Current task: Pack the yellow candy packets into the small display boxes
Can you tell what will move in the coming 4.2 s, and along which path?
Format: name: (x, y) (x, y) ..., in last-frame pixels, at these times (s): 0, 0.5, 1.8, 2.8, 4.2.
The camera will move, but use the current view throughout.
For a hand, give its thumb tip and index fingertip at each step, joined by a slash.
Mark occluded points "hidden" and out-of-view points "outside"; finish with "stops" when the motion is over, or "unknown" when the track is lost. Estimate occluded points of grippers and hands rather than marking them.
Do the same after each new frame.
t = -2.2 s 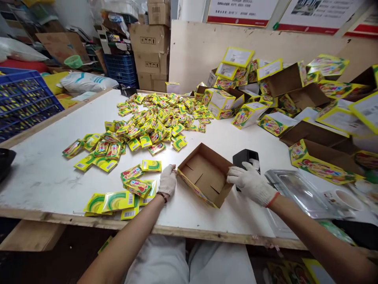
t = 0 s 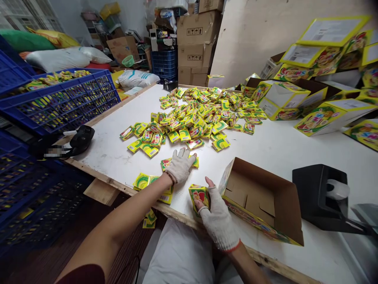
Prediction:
open yellow cardboard display box: (261, 200) (261, 200) (261, 200) (261, 200) (271, 218)
stack of yellow candy packets: (200, 198) (208, 194) (204, 205) (218, 211) hidden
left hand: (189, 166)/(195, 161) (198, 173)/(196, 184) (201, 182)/(199, 189) (186, 170)/(200, 167) (260, 253)/(227, 196)
right hand: (197, 198)/(203, 180) (209, 187)/(208, 180) (204, 220)/(218, 186) (228, 220)/(223, 186) (249, 225)/(232, 216)

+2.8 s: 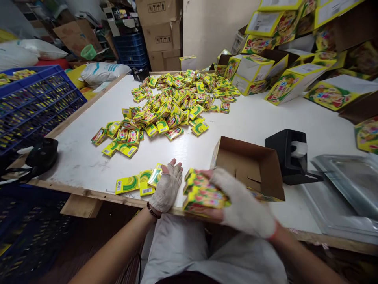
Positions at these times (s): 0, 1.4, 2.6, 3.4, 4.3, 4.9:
open yellow cardboard display box: (247, 169) (246, 187) (226, 193) stops
stack of yellow candy packets: (141, 181) (141, 181) (165, 191) (172, 175) (172, 177) (165, 193)
left hand: (165, 163)/(180, 156) (239, 223)/(209, 178) (152, 187)/(150, 175) (155, 180)/(152, 167) (146, 158)/(146, 158) (135, 153)/(128, 150)
right hand: (206, 202)/(201, 171) (226, 201)/(214, 196) (175, 201)/(173, 200) (166, 175)/(164, 174) (158, 176)/(159, 170) (163, 201)/(156, 188)

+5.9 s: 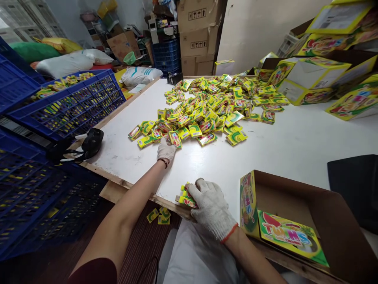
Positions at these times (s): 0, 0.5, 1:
stack of yellow candy packets: (187, 196) (192, 195) (276, 196)
left hand: (175, 144)/(172, 138) (191, 171)/(195, 171) unknown
right hand: (197, 208)/(188, 190) (188, 210)/(201, 172) (272, 212)/(266, 171)

